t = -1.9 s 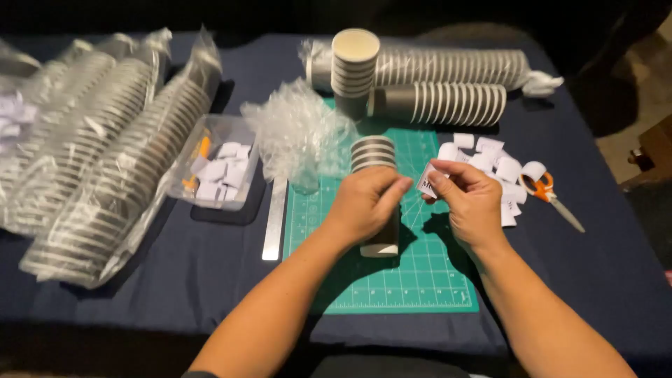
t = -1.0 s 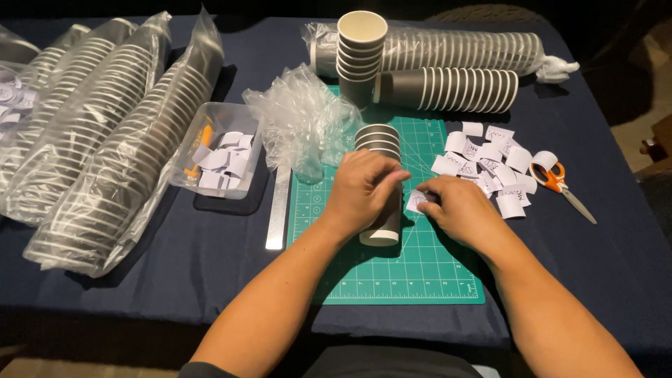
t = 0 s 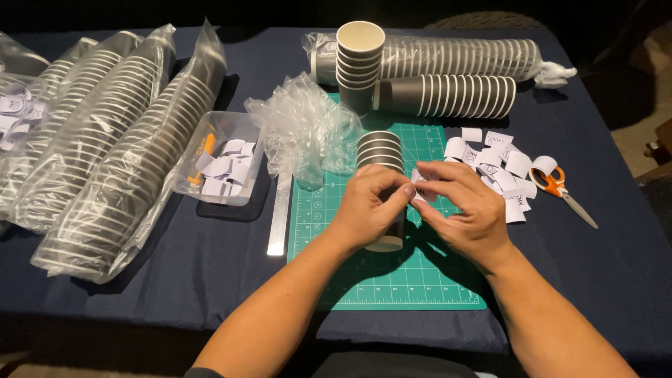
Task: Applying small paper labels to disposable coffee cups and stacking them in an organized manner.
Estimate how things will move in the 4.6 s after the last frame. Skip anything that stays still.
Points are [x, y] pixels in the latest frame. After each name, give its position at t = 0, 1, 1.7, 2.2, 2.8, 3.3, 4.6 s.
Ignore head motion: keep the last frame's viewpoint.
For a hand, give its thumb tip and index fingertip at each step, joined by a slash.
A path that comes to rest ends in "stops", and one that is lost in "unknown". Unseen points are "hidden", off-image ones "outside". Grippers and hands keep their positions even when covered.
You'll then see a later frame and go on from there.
small white printed label: [422, 185] [427, 174] [427, 174] [427, 175] [415, 181] [421, 181] [427, 167]
left hand: [411, 188]/[413, 190] [418, 192]/[417, 185] [418, 192]/[419, 186] [417, 192]/[418, 186] [414, 193]/[412, 191] [406, 189]/[402, 190] [414, 171]/[404, 150]
right hand: [412, 198]/[415, 182] [419, 193]/[420, 186] [420, 191]/[419, 186] [420, 193]/[419, 188] [415, 196]/[415, 186] [439, 179]/[436, 181] [438, 179]/[440, 176]

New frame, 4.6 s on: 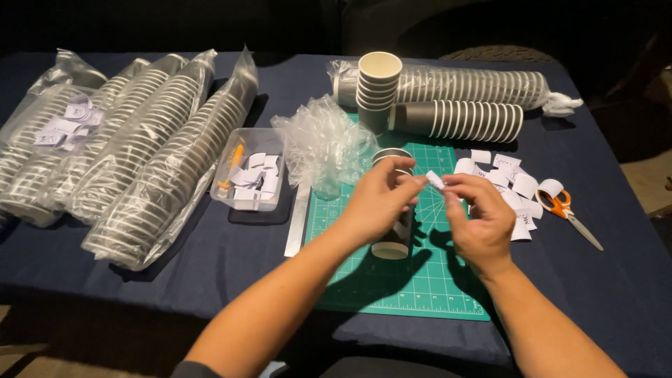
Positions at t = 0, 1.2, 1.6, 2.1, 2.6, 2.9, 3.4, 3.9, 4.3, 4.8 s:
stack of black paper cups: [393, 203] [413, 170] [414, 162] [412, 165] [411, 153] [428, 156] [402, 158] [403, 160] stops
single black paper cup: [393, 231] [406, 205] [411, 196] [410, 202] [405, 191] [414, 196] [399, 195] [403, 196] stops
small white printed label: [435, 181] [480, 146] [494, 138] [493, 141] [485, 144] [480, 144] [445, 174] [419, 199] stops
left hand: [422, 183]/[414, 166] [435, 195]/[397, 156] [421, 175]/[418, 176] [426, 192]/[412, 175] [404, 174]/[394, 153] [419, 188]/[402, 159] [416, 174]/[407, 169] [408, 169]/[409, 175] [409, 170]/[410, 171] [408, 169]/[416, 172]
right hand: [444, 191]/[446, 189] [446, 202]/[485, 163] [455, 197]/[501, 154] [427, 204]/[499, 160] [426, 201]/[491, 160] [427, 201]/[484, 158] [452, 188]/[457, 176] [423, 195]/[428, 200] stops

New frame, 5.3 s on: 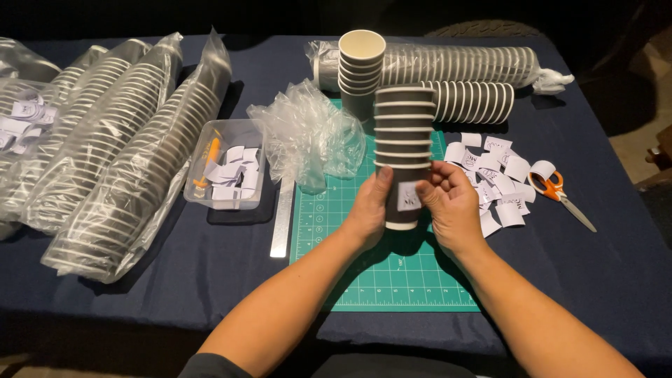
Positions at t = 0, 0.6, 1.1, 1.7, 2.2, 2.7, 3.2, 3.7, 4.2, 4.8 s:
stack of black paper cups: [403, 156] [402, 158] [427, 171] [462, 179] [452, 180] [532, 138] [417, 234] [399, 194] [380, 159] [367, 170]
single black paper cup: [402, 196] [400, 196] [415, 212] [434, 230] [429, 223] [428, 238] [340, 142] [379, 141] [353, 111] [365, 115]
small white printed label: [410, 195] [411, 194] [424, 218] [442, 235] [439, 225] [437, 251] [343, 135] [389, 142] hidden hidden
left hand: [392, 161]/[409, 171] [396, 164]/[406, 181] [439, 204]/[424, 191] [451, 236]/[445, 215] [451, 239]/[445, 215] [442, 270]/[437, 237] [337, 132]/[349, 135] [383, 151]/[380, 151] [363, 142]/[379, 137] [395, 157]/[364, 164]
right hand: [415, 177]/[428, 160] [392, 205]/[407, 168] [444, 169]/[441, 146] [463, 170]/[447, 149] [443, 189]/[435, 152] [555, 140]/[500, 128] [406, 243]/[391, 222] [394, 213]/[394, 184] [383, 220]/[419, 163] [436, 185]/[449, 167]

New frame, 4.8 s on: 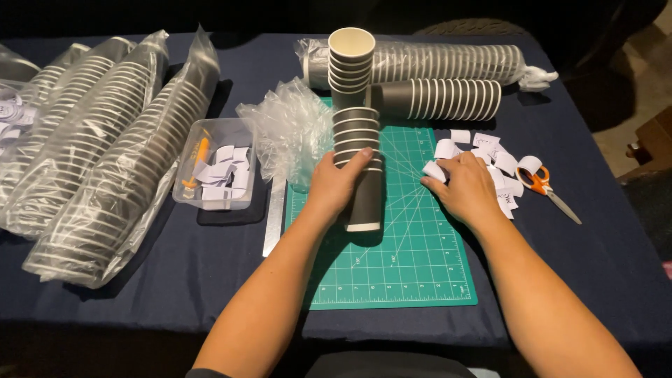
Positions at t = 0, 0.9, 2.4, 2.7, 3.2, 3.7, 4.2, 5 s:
stack of black paper cups: [359, 168] [361, 174] [385, 174] stops
small white printed label: [435, 171] [445, 154] [413, 181] [413, 180] [427, 181] [416, 173] [408, 178] [414, 180]
small white printed label: hidden hidden [410, 187] [410, 186] [404, 173] [424, 190] stops
left hand: [387, 154]/[356, 162] [373, 164]/[365, 148] [411, 195]/[410, 181] [408, 193]/[409, 178] [397, 181]/[401, 178] [405, 188]/[405, 174] [396, 181]/[398, 183] [406, 186]/[409, 182]
right hand: [427, 182]/[439, 164] [436, 171]/[447, 166] [420, 176]/[408, 171] [424, 176]/[411, 166] [437, 174]/[431, 159] [422, 180]/[429, 162] [400, 190]/[408, 181] [406, 192]/[410, 183]

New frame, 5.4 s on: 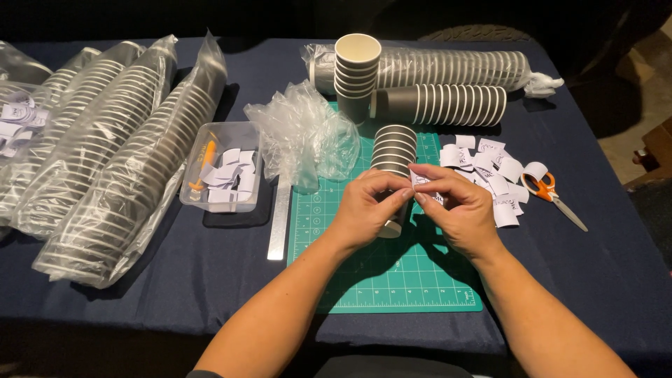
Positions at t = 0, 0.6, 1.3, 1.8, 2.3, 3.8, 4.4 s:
small white printed label: [420, 181] [419, 181] [422, 180] [421, 181] [421, 182] [447, 158] [412, 172]
left hand: [412, 193]/[414, 189] [411, 194]/[414, 190] [414, 196]/[415, 191] [415, 194]/[414, 187] [411, 199]/[411, 191] [243, 157]/[243, 159] [404, 181]/[405, 185]
right hand: [415, 198]/[417, 188] [416, 198]/[417, 189] [415, 195]/[416, 189] [414, 198]/[416, 191] [411, 198]/[414, 191] [467, 158]/[466, 158] [425, 196]/[422, 189]

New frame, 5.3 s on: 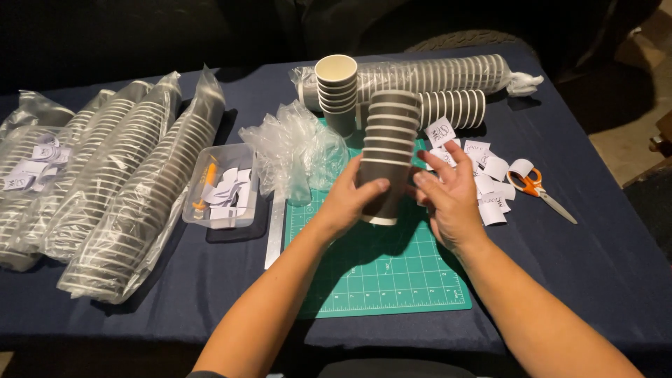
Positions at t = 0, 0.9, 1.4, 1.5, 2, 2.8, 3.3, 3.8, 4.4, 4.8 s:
stack of black paper cups: [387, 156] [394, 153] [380, 152] [379, 156] [393, 155] [373, 158] [378, 159] [379, 160] [388, 165] [397, 167]
small white printed label: [440, 131] [438, 131] [454, 129] [451, 128] [453, 128] [391, 193] [393, 193] [391, 194] [388, 203] [393, 210]
left hand: [396, 186]/[381, 155] [373, 171]/[375, 156] [398, 186]/[373, 163] [387, 177]/[367, 152] [376, 172]/[372, 157] [365, 163]/[372, 184] [372, 168]/[378, 182] [372, 167]/[380, 182] [372, 170]/[386, 180] [386, 179]/[388, 184]
right hand: [417, 177]/[447, 145] [391, 198]/[445, 146] [402, 192]/[461, 148] [405, 190]/[459, 144] [396, 193]/[457, 144] [397, 189]/[400, 192] [396, 190]/[402, 195] [395, 190]/[400, 193] [394, 183]/[398, 171] [385, 196]/[394, 175]

